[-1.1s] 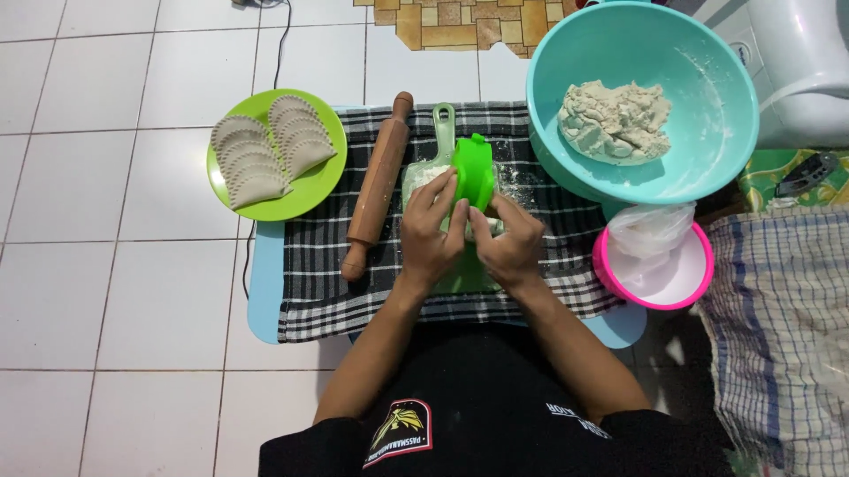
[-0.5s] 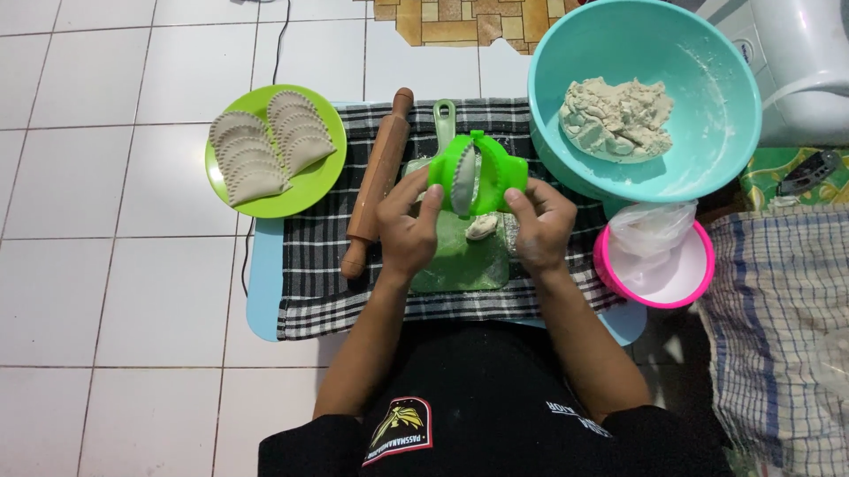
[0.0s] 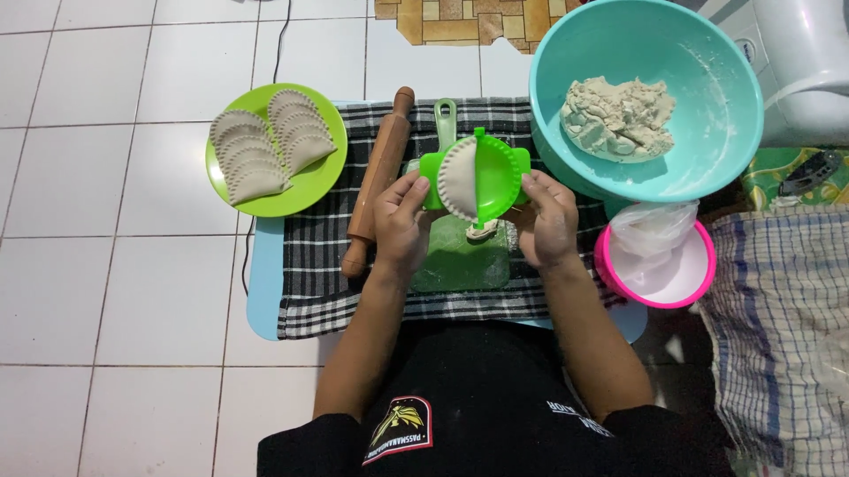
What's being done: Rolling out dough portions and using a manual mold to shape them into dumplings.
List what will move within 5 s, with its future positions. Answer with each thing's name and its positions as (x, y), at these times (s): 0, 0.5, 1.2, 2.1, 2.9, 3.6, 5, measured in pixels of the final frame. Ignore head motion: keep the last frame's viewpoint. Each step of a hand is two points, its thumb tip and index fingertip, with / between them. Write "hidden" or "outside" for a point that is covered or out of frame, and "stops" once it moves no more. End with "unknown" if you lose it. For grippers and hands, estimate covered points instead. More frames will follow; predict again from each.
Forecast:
green plastic dumpling mold: (476, 178) (468, 165) (467, 180) (495, 106) (479, 117) stops
crimped half-moon dumpling: (459, 179) (450, 168) (471, 199) (495, 223) (426, 138) (309, 126) (278, 123)
left hand: (424, 179)/(432, 168) (418, 176)/(426, 163) (440, 179)/(450, 166) (459, 98)/(461, 93) (414, 127)/(417, 125) (299, 122)/(302, 125) (349, 146)/(352, 139)
right hand: (528, 176)/(507, 172) (495, 195)/(504, 167) (477, 191)/(469, 185) (502, 215)/(499, 207) (452, 130)/(445, 127) (333, 116)/(331, 118) (376, 151)/(378, 151)

